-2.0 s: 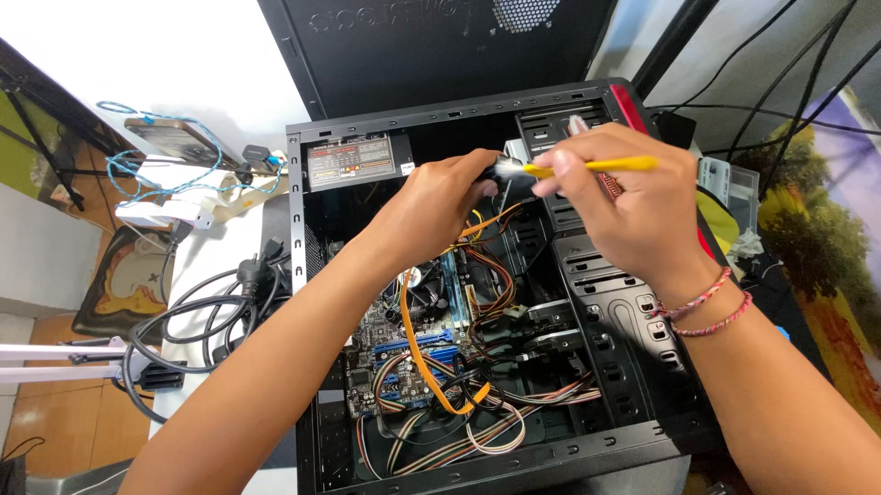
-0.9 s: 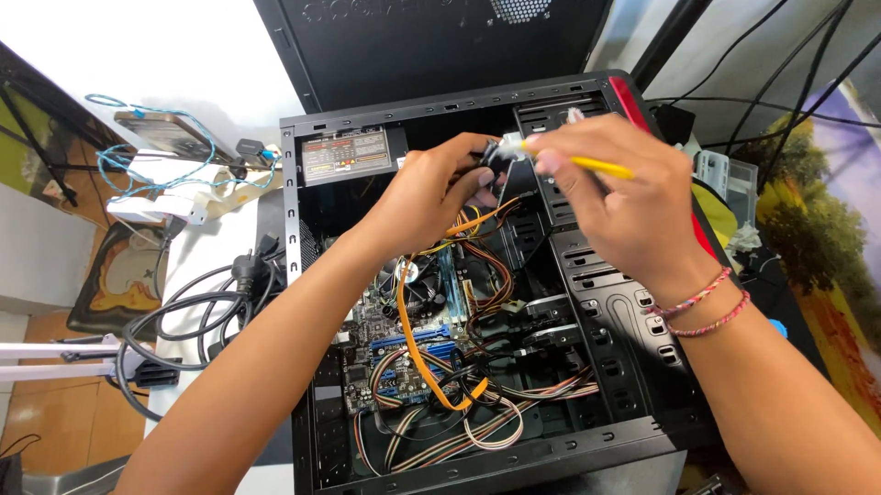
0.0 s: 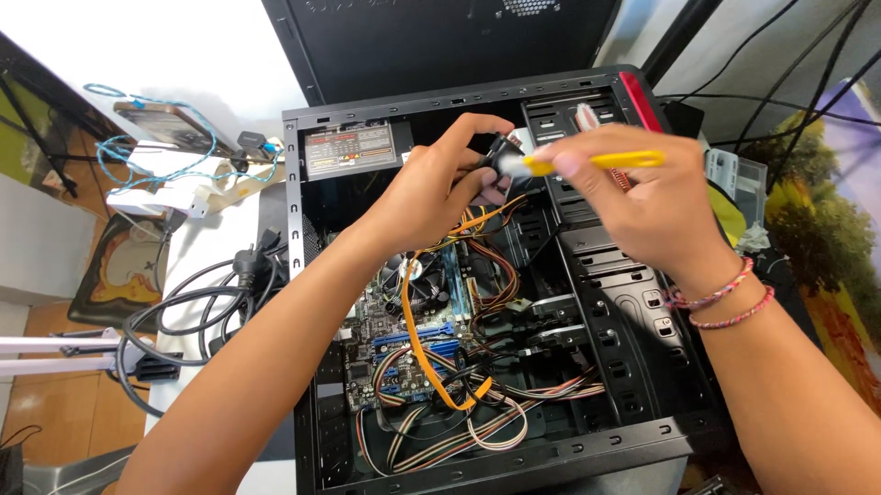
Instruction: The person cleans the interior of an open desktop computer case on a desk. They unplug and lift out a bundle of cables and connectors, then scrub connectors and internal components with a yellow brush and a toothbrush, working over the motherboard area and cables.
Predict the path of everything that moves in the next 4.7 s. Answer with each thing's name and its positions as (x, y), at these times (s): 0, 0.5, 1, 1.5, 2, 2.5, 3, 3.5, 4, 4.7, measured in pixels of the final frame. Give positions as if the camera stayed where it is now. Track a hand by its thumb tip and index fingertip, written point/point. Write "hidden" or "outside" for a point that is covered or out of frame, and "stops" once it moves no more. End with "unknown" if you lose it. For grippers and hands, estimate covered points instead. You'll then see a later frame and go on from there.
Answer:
yellow brush: (581, 162) (569, 176) (593, 151) (607, 142) (604, 142) (598, 143) (607, 139) (595, 173) (566, 172) (569, 188)
small black video adapter with short lead: (501, 154) (499, 157) (496, 164) (504, 172) (508, 179) (511, 181) (515, 179) (510, 178) (510, 156) (266, 40)
left hand: (488, 172)/(506, 127) (485, 170)/(501, 127) (483, 177)/(504, 136) (496, 186)/(509, 144) (496, 191)/(513, 143) (495, 191)/(512, 139) (497, 190)/(517, 137) (498, 191)/(510, 148) (503, 179)/(512, 144) (280, 85)/outside
right hand: (563, 158)/(548, 156) (549, 176)/(535, 176) (580, 145)/(561, 147) (594, 127)/(569, 149) (587, 136)/(566, 148) (588, 138)/(570, 150) (594, 130)/(570, 153) (578, 165)/(584, 128) (555, 185)/(557, 161) (381, 261)/(374, 207)

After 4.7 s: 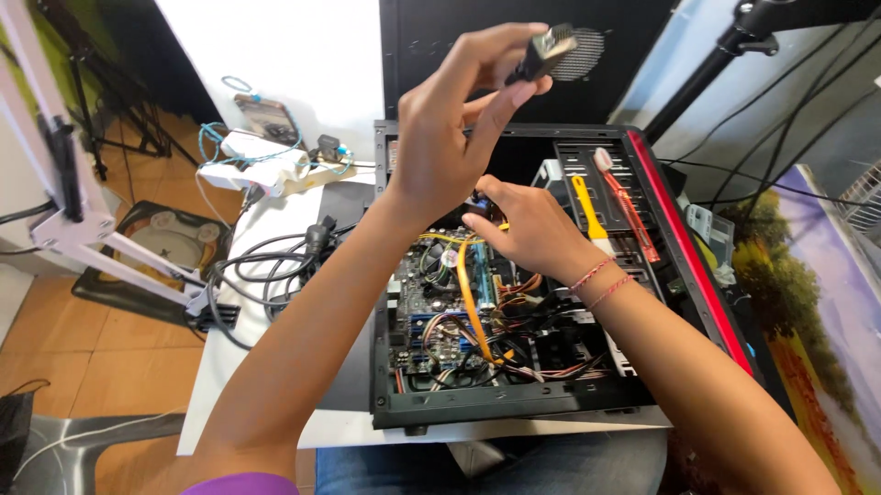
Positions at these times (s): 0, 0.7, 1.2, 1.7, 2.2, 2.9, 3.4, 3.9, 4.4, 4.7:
small black video adapter with short lead: (540, 58) (283, 198) (313, 245) (332, 270) (326, 278) (321, 301) (317, 328) (299, 333) (284, 332) (284, 332)
open black computer case: (537, 275) (509, 270) (486, 256) (495, 253) (488, 250) (492, 253) (498, 252) (502, 254) stops
left hand: (527, 78)/(531, 27) (300, 209)/(299, 170) (322, 249)/(317, 239) (342, 275)/(331, 267) (334, 279)/(330, 268) (344, 295)/(345, 295) (348, 341)/(354, 323) (356, 357)/(355, 329) (274, 297)/(254, 278) (269, 288)/(260, 269)
right hand: (469, 222)/(469, 185) (299, 248)/(292, 233) (344, 252)/(378, 227) (373, 240)/(396, 236) (372, 254)/(390, 245) (374, 253)/(392, 243) (375, 251)/(393, 241) (374, 251)/(393, 241) stops

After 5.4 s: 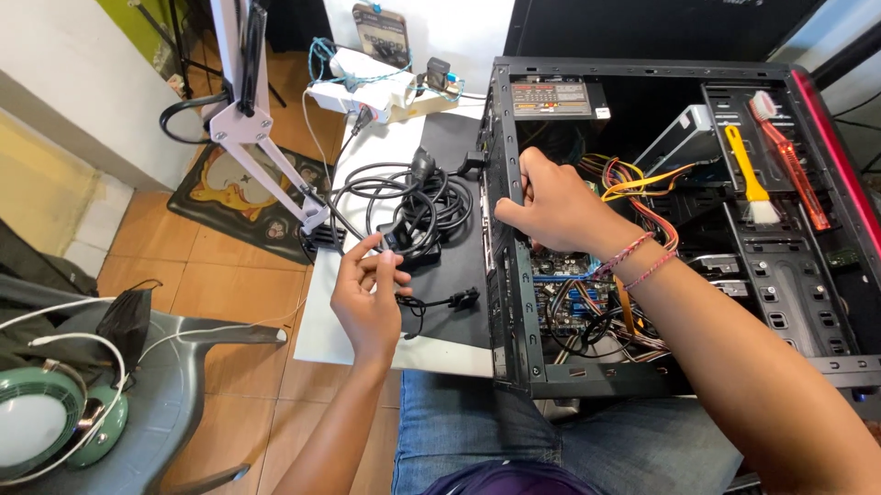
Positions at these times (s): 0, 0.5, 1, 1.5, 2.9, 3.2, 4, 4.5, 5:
small black video adapter with short lead: (406, 282) (397, 275) (437, 265) (455, 291) (439, 260) (439, 260) (429, 98) (427, 42) (442, 52)
black power cord with plug: (381, 199) (381, 199) (381, 199) (381, 199) (382, 195) (383, 199) (425, 114) (421, 78) (430, 85)
left hand: (387, 255)/(383, 238) (382, 245)/(379, 252) (416, 270)/(406, 266) (473, 342)/(478, 278) (436, 246)/(418, 209) (440, 239)/(419, 217) (413, 101)/(405, 108) (397, 51)/(397, 54) (401, 65)/(412, 68)
right hand: (500, 208)/(524, 191) (500, 207)/(526, 191) (500, 206)/(525, 187) (498, 207)/(528, 192) (471, 255)/(477, 252) (469, 259)/(474, 256) (468, 260)/(474, 255) (475, 258)/(477, 255) (467, 218)/(471, 174)

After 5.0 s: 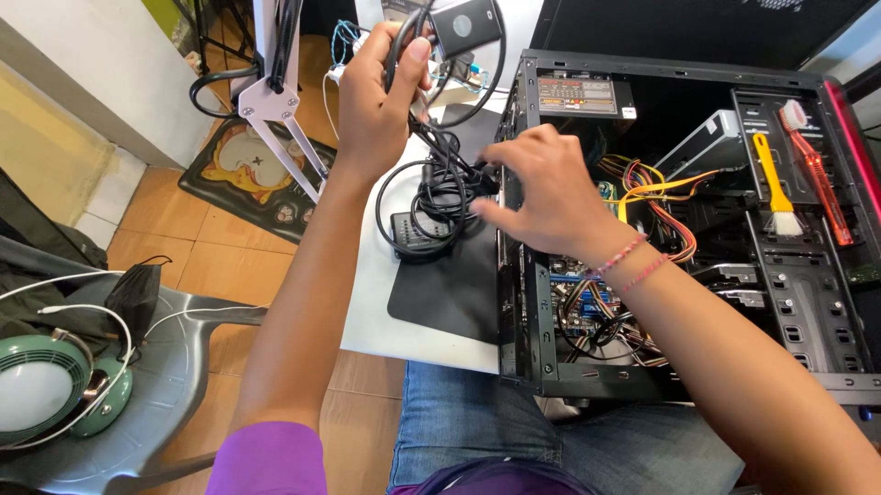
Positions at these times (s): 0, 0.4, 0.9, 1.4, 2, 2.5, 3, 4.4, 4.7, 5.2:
small black video adapter with short lead: (464, 30) (462, 62) (478, 83) (472, 223) (436, 289) (423, 308) (423, 308) (410, 330) (421, 281) (418, 265)
black power cord with plug: (447, 69) (442, 83) (420, 102) (422, 87) (436, 66) (450, 56) (428, 100) (420, 141) stops
left hand: (419, 44)/(430, 49) (424, 70)/(436, 77) (415, 89)/(424, 98) (412, 83)/(409, 75) (394, 26)/(418, 25) (400, 4)/(398, 57) (406, 124)/(389, 113) (416, 159)/(398, 156) (414, 158)/(395, 156) (425, 169)/(391, 153)
right hand: (479, 209)/(485, 163) (479, 184)/(475, 174) (567, 97)/(557, 104) (524, 199)/(514, 196) (472, 265)/(484, 269) (452, 229)/(434, 218) (472, 135)/(479, 136) (434, 313)/(440, 312) (472, 261)/(456, 265) (478, 271)/(484, 252)

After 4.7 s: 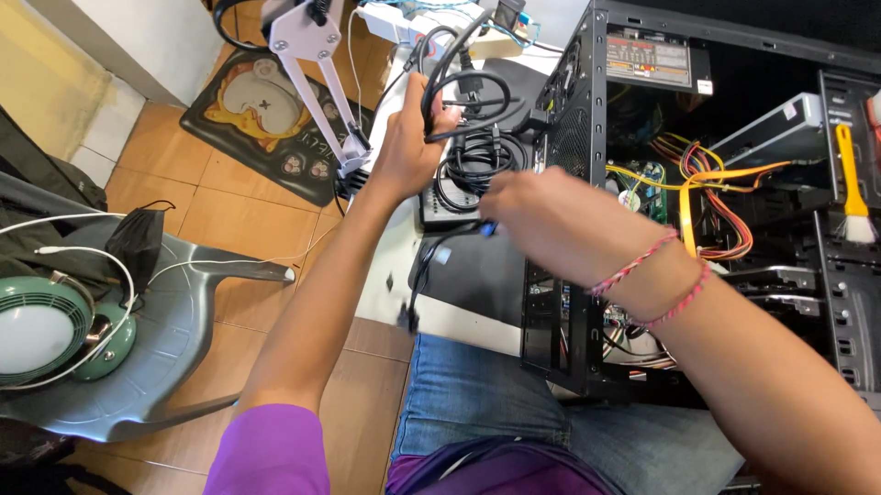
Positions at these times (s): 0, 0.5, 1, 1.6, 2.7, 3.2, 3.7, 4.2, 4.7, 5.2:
small black video adapter with short lead: (447, 245) (440, 227) (467, 242) (467, 242) (467, 242) (467, 242) (467, 242) hidden hidden hidden
black power cord with plug: (461, 89) (461, 88) (450, 75) (447, 69) (449, 62) (446, 105) (425, 113) stops
coiled black video cable: (482, 162) (482, 162) (482, 162) (455, 174) (517, 139) (739, 100) outside outside outside outside
left hand: (456, 108)/(435, 103) (468, 122)/(432, 98) (444, 94)/(431, 101) (427, 70)/(420, 77) (436, 78)/(423, 92) (487, 178)/(488, 140) (663, 142)/(660, 112) outside outside outside
right hand: (513, 229)/(492, 231) (508, 241)/(517, 221) (499, 205)/(506, 203) (490, 208)/(479, 181) (585, 132)/(529, 127) (750, 128)/(745, 126) outside outside outside outside

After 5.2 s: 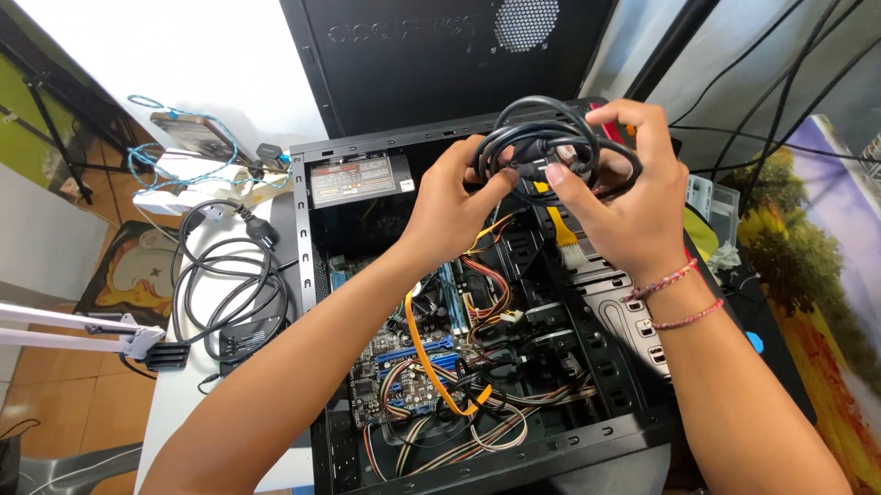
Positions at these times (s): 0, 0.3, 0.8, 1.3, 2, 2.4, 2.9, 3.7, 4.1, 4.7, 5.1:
coiled black video cable: (544, 151) (551, 158) (530, 173) (527, 184) (516, 203) (505, 217) (499, 218) (506, 212) (508, 215) (481, 218) (481, 211)
left hand: (515, 174)/(508, 149) (523, 190)/(525, 181) (507, 193)/(520, 189) (508, 200)/(514, 185) (497, 211)/(512, 202) (482, 211)/(493, 208) (489, 209)/(497, 212) (487, 197)/(500, 200) (485, 205)/(482, 211) (462, 178)/(476, 209) (477, 177)/(471, 196)
right hand: (552, 164)/(597, 125) (562, 161)/(627, 108) (541, 187)/(541, 157) (551, 191)/(556, 165) (543, 197)/(560, 124) (521, 225)/(529, 190) (514, 227)/(522, 198) (537, 203)/(536, 175) (541, 215)/(544, 194) (542, 194)/(558, 181) (571, 172)/(590, 173)

